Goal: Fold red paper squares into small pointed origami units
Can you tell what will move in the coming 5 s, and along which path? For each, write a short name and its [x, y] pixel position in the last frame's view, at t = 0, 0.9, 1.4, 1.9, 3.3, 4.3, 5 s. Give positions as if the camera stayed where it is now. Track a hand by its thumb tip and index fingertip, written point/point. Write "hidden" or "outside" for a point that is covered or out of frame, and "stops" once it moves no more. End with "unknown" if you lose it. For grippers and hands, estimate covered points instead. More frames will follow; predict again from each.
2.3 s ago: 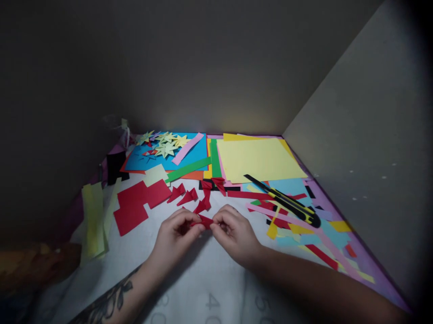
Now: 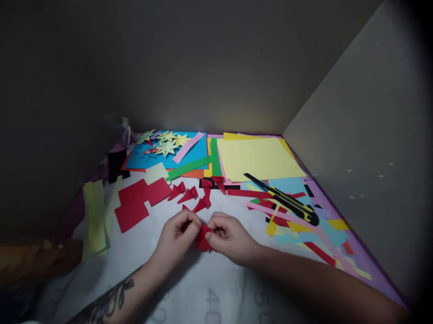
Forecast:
red pointed origami assembly: [204, 238] [209, 226] [206, 224] [211, 220] [198, 239] [209, 216] [209, 220]
small folded red origami unit: [185, 208] [185, 208] [185, 208] [185, 218] [198, 216] [194, 215] [200, 221]
left hand: [199, 222]/[197, 229] [206, 225]/[203, 234] [206, 229]/[201, 238] [186, 211]/[187, 215] [198, 219]/[193, 206] [198, 218]/[194, 214] [197, 216]/[196, 217]
right hand: [211, 237]/[213, 240] [213, 224]/[219, 228] [213, 223]/[218, 228] [217, 219]/[222, 224] [206, 239]/[203, 242] [213, 219]/[219, 221] [213, 225]/[217, 227]

